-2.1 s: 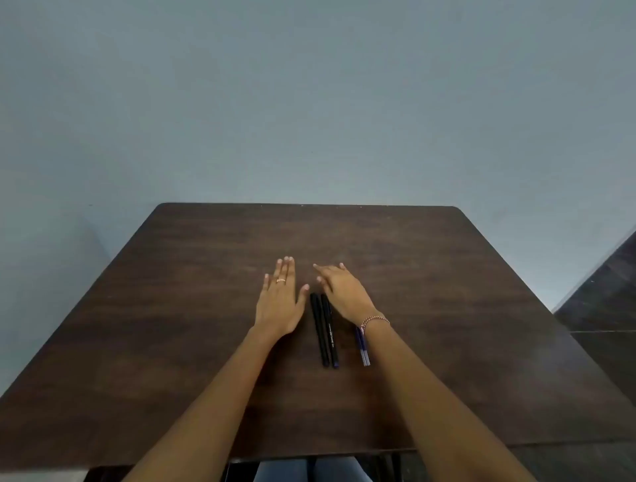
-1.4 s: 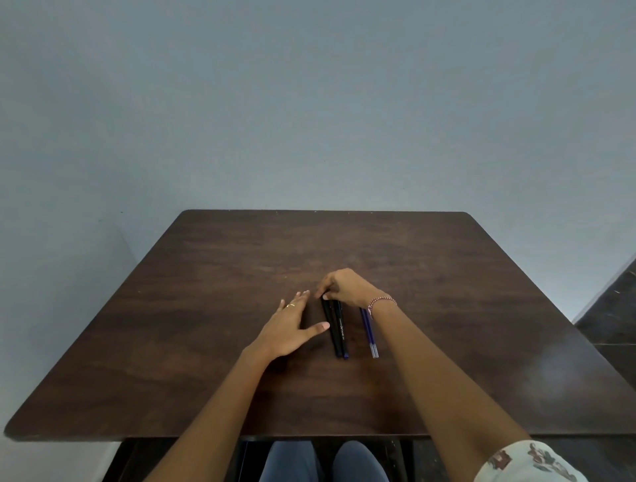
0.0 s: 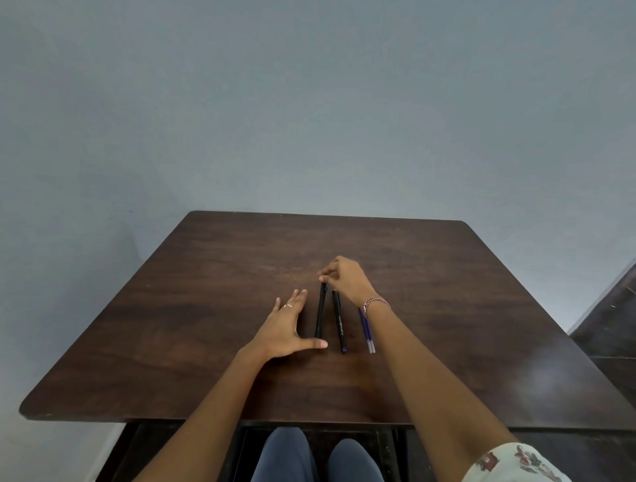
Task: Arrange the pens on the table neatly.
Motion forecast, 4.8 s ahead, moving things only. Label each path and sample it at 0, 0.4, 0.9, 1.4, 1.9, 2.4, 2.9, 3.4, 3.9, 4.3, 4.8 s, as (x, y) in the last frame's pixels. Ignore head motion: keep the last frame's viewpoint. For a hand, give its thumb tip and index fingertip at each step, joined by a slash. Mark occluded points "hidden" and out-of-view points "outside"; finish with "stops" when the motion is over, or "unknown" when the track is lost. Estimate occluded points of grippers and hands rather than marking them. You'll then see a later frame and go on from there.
black pen barrel: (320, 314) (331, 303) (348, 312) (358, 322) (348, 323) (333, 312) (327, 311) (325, 315) (329, 313) (340, 309) (345, 307)
black pen cap: (323, 289) (333, 272) (354, 271) (365, 284) (342, 281) (328, 271) (323, 270) (319, 262) (310, 283) (303, 292) (297, 291)
black and blue pen tip section: hidden hidden hidden hidden hidden hidden hidden hidden (335, 275) (348, 273) (353, 273)
left hand: (332, 342)/(306, 287) (342, 335)/(322, 289) (349, 325)/(343, 309) (338, 288)/(343, 288) (341, 281)/(349, 280) (329, 276)/(339, 274) (326, 274)/(332, 275) (322, 265)/(324, 264) (314, 282)/(306, 284) (311, 299)/(296, 288) (306, 294)/(286, 286)
right hand: (320, 278)/(319, 274) (329, 273)/(329, 259) (350, 277)/(351, 267) (359, 298)/(346, 303) (345, 302)/(331, 311) (331, 299)/(324, 309) (325, 298)/(316, 310) (325, 306)/(309, 311) (331, 297)/(319, 295) (341, 295)/(330, 293) (348, 294)/(336, 292)

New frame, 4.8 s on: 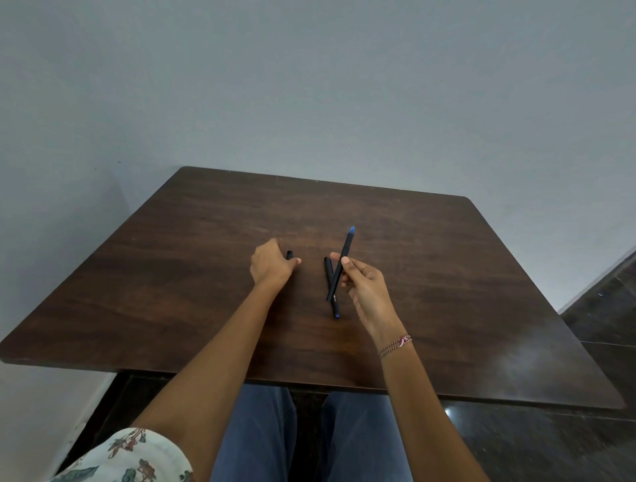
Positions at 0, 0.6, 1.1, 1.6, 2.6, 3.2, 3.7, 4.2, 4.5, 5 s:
black pen barrel: (338, 272) (355, 273) (371, 276) (347, 286) (299, 303) (298, 302) (300, 291) (295, 301) stops
black and blue pen tip section: (349, 238) (371, 242) (386, 246) (353, 250) (304, 264) (300, 263) (299, 253) (297, 263) stops
left hand: (299, 259)/(278, 249) (297, 239)/(288, 237) (330, 258)/(325, 258) (343, 244)/(356, 245) (304, 259)/(320, 254) (307, 261)/(306, 253) (294, 238)/(312, 243) (296, 263)/(301, 255) (293, 254)/(310, 253) (301, 261)/(309, 255)
right hand: (341, 260)/(329, 257) (364, 260)/(351, 256) (378, 264)/(364, 261) (349, 269)/(334, 271) (300, 288)/(287, 292) (295, 291)/(290, 291) (298, 295)/(287, 287) (288, 306)/(284, 300) (286, 310)/(280, 298) (286, 310)/(281, 296)

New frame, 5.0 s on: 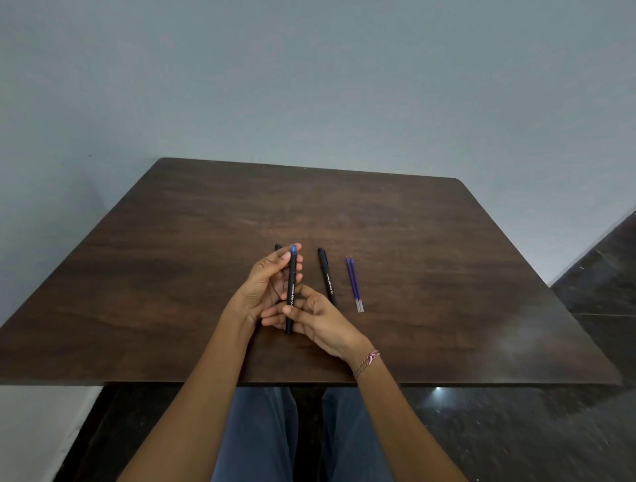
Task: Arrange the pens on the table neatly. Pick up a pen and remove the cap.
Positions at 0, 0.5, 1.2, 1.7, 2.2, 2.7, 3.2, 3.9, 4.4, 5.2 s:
black and blue pen tip section: (293, 258) (295, 259) (293, 258) (293, 259) (290, 257) (280, 252) (275, 231) (251, 262) (249, 267) (249, 267)
dark thin ink cartridge: hidden hidden hidden hidden hidden hidden (284, 266) (290, 259) stops
left hand: (297, 255)/(304, 248) (287, 257)/(308, 253) (288, 258)/(305, 251) (289, 252)/(307, 252) (292, 260)/(295, 254) (287, 254)/(283, 246) (278, 232)/(272, 223) (261, 266)/(244, 255) (253, 245)/(235, 241) (295, 255)/(299, 253)
right hand: (283, 307)/(276, 292) (282, 308)/(276, 294) (283, 308)/(275, 292) (283, 309)/(276, 294) (284, 309)/(278, 287) (282, 310)/(281, 275) (282, 313)/(280, 278) (283, 312)/(283, 279) (283, 310)/(286, 288) (287, 305)/(288, 289)

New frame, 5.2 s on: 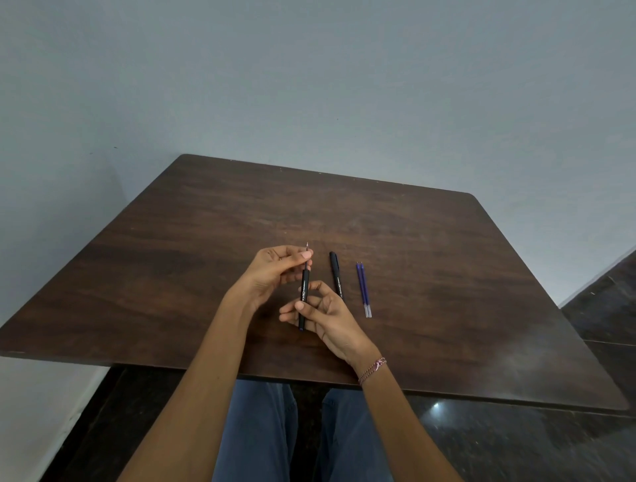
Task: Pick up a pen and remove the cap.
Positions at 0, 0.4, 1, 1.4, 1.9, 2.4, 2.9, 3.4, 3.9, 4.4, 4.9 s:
black pen barrel: (304, 298) (303, 298) (302, 299) (302, 300) (301, 299) (301, 299) (306, 292) (320, 273) (320, 275) (320, 280) (322, 283)
dark thin ink cartridge: (307, 256) (304, 254) (298, 236) (276, 226) (232, 267) (242, 244) (236, 255) (230, 267) stops
left hand: (308, 255)/(312, 254) (305, 253)/(307, 247) (297, 214)/(296, 208) (272, 200)/(270, 197) (242, 244)/(238, 243) (243, 249)/(235, 246) (249, 226)/(244, 221) (311, 263)/(313, 260) (314, 263)/(316, 263) (322, 271)/(323, 267) (325, 274)/(324, 271)
right hand: (297, 304)/(299, 289) (296, 304)/(299, 290) (295, 305)/(299, 292) (294, 306)/(298, 294) (295, 303)/(298, 292) (296, 303)/(299, 291) (298, 298)/(296, 293) (313, 280)/(311, 276) (314, 278)/(325, 272) (370, 274)/(370, 270) (363, 278)/(369, 275)

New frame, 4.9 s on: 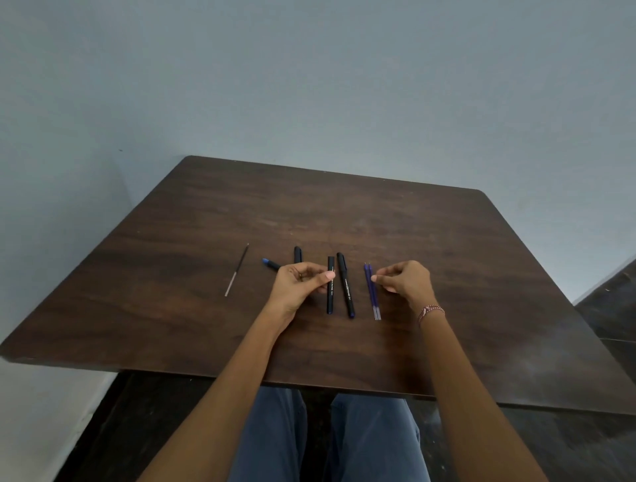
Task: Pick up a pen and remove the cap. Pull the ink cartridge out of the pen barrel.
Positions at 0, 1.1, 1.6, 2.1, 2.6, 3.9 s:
blue ink cartridge: (375, 291) (381, 292) (392, 294) (395, 256) (368, 228) (330, 258)
right hand: (371, 279)/(377, 276) (387, 272)/(376, 278) (384, 279)/(382, 278) (385, 244)/(382, 240) (372, 220)/(373, 215) (343, 239)/(339, 247)

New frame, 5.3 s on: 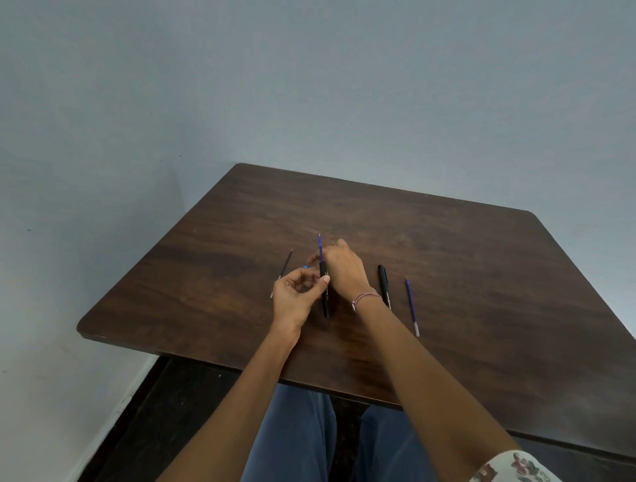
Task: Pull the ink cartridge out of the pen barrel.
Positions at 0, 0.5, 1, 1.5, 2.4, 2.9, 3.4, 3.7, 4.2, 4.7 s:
black pen barrel: (325, 289) (340, 298) (363, 319) (367, 329) stops
black and blue pen tip section: (307, 266) (352, 250) (414, 278) (431, 285) (428, 288) (426, 287) (419, 289) (420, 292) (402, 299) (398, 300)
blue ink cartridge: (321, 247) (345, 257) (379, 278) (393, 295) (401, 302) (400, 302) (397, 304) (398, 306) hidden hidden
left hand: (327, 279)/(323, 276) (345, 288)/(342, 285) (372, 310)/(369, 309) (378, 324)/(376, 320) (380, 330)/(379, 325) (379, 329)/(378, 322) (379, 327)/(379, 321) (378, 329)/(380, 322) (377, 324)/(378, 320) (377, 322)/(378, 318)
right hand: (324, 264)/(313, 255) (354, 255)/(352, 247) (415, 278)/(419, 270) (433, 286)/(438, 280) (431, 288)/(434, 279) (429, 289)/(433, 279) (425, 290)/(426, 280) (424, 290)/(424, 280) (404, 296)/(405, 290) (399, 297)/(399, 292)

